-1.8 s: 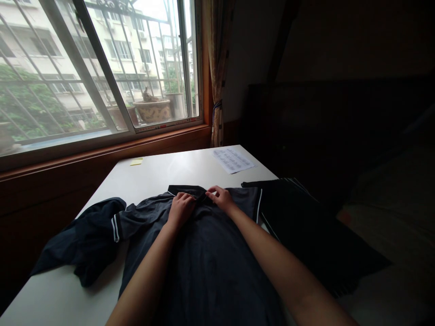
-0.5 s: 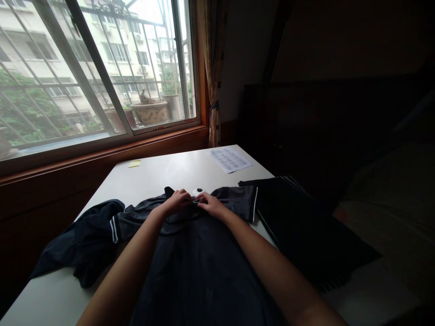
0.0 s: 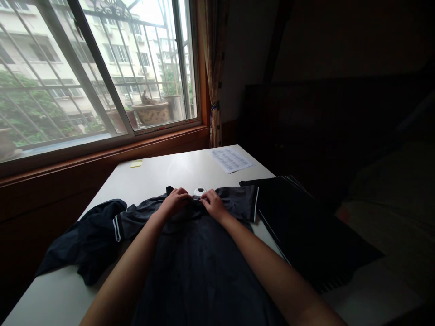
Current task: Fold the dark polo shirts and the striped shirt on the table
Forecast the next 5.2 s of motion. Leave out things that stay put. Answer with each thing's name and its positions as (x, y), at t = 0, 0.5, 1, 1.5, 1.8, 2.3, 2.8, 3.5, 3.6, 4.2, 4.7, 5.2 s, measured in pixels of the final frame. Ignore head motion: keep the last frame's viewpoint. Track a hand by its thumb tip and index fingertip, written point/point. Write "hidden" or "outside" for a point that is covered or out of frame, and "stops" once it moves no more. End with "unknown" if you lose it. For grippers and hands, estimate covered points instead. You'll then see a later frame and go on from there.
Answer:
dark grey polo shirt with white trim: (196, 253) (196, 252) (194, 248) (192, 241) (192, 241) (194, 244) (191, 244) (192, 244) (192, 244) (192, 247) stops
left hand: (188, 202)/(192, 198) (187, 195)/(190, 190) (170, 195)/(172, 193) (166, 186)/(167, 186) (166, 187)/(166, 184) (165, 193)/(162, 188) (152, 196)/(154, 195) (171, 199)/(171, 191) (170, 200)/(171, 192) (141, 209)/(142, 202) (128, 203)/(136, 198) (170, 205)/(166, 198)
right hand: (203, 200)/(201, 200) (205, 200)/(204, 199) (204, 189)/(203, 187) (205, 181)/(201, 180) (201, 190)/(202, 185) (212, 187)/(212, 185) (198, 200)/(196, 194) (196, 199)/(196, 194) (198, 200)/(197, 194) (233, 197)/(234, 192) (239, 180)/(236, 182) (201, 200)/(202, 192)

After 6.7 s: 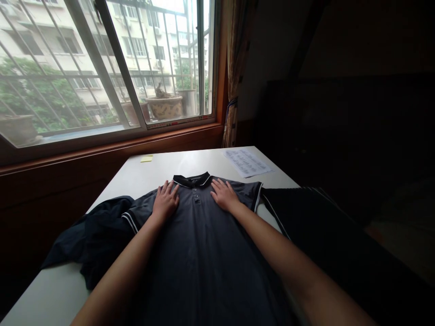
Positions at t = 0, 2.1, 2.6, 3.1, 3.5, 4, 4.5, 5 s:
dark grey polo shirt with white trim: (198, 240) (205, 262) (203, 264) (204, 270) (204, 270) (203, 262) (203, 264) (202, 258)
right hand: (212, 192)/(211, 183) outside outside outside (216, 225)/(217, 206) (221, 233)/(223, 215) (227, 229)/(231, 212) (207, 224)/(212, 208)

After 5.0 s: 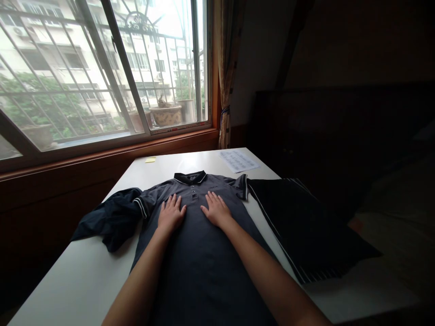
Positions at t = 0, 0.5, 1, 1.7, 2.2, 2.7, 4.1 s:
left hand: (186, 207)/(180, 197) (172, 212)/(168, 203) (168, 217)/(167, 207) (168, 226)/(170, 213) (143, 198)/(138, 195) (139, 193)/(136, 190) (154, 212)/(157, 208)
right hand: (202, 207)/(207, 196) (219, 205)/(223, 195) unknown

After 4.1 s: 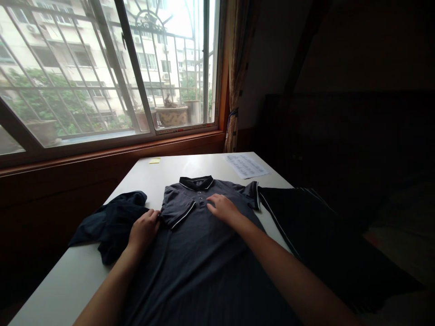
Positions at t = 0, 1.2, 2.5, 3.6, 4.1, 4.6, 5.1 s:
dark grey polo shirt with white trim: (204, 242) (199, 234) (201, 236) (202, 237) (203, 238) (206, 238) (205, 231)
left hand: (158, 219)/(162, 214) (170, 232)/(173, 218) (171, 230)/(168, 221) (177, 234)/(182, 221) (182, 227)/(187, 221) (220, 195)/(222, 189) (226, 182)/(227, 183)
right hand: (208, 205)/(206, 200) (164, 202)/(167, 193) (222, 185)/(223, 181) (223, 192)/(217, 187) (244, 212)/(241, 215) (248, 210)/(247, 204) (248, 209)/(247, 208)

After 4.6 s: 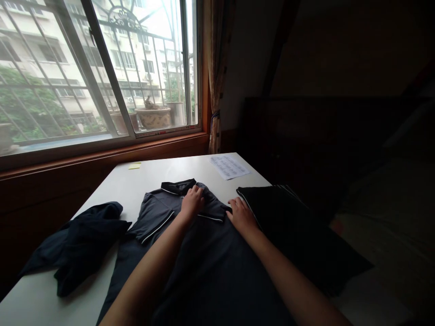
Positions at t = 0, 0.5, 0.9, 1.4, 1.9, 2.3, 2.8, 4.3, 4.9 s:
dark grey polo shirt with white trim: (188, 244) (188, 238) (187, 236) (188, 234) (188, 233) (187, 234) (188, 233) (190, 235) (188, 237)
left hand: (202, 198)/(204, 192) (208, 185)/(209, 186) (204, 179)/(200, 178) (211, 184)/(208, 183) (210, 179)/(207, 177) (206, 179)/(203, 174) (202, 181)/(206, 177) (171, 179)/(173, 176) (158, 191)/(160, 189)
right hand: (229, 211)/(229, 205) (230, 210)/(229, 210) (233, 208)/(232, 210) (229, 209)/(226, 207) (228, 210)/(225, 208) (234, 207)/(232, 207) (236, 207)/(233, 206) (220, 215)/(217, 206) (212, 182)/(212, 185)

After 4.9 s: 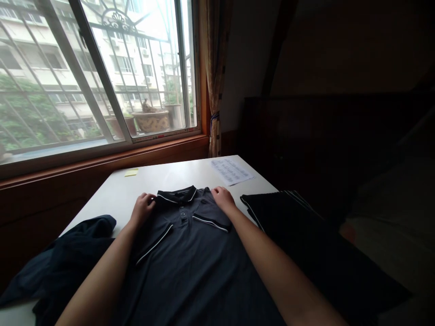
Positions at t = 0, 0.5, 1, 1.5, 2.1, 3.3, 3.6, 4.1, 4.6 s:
left hand: (154, 201)/(156, 199) (157, 192)/(154, 192) (161, 196)/(162, 192) (166, 188)/(159, 192) (163, 194)/(163, 192) (154, 212)/(166, 205) (156, 208)/(165, 203) (158, 188)/(159, 183) (173, 204)/(169, 195)
right hand: (213, 191)/(213, 193) (203, 184)/(204, 188) (201, 191)/(201, 191) (201, 187)/(199, 185) (204, 189)/(200, 185) (200, 195)/(198, 194) (202, 192)/(200, 191) (203, 183)/(199, 181) (192, 200)/(193, 190)

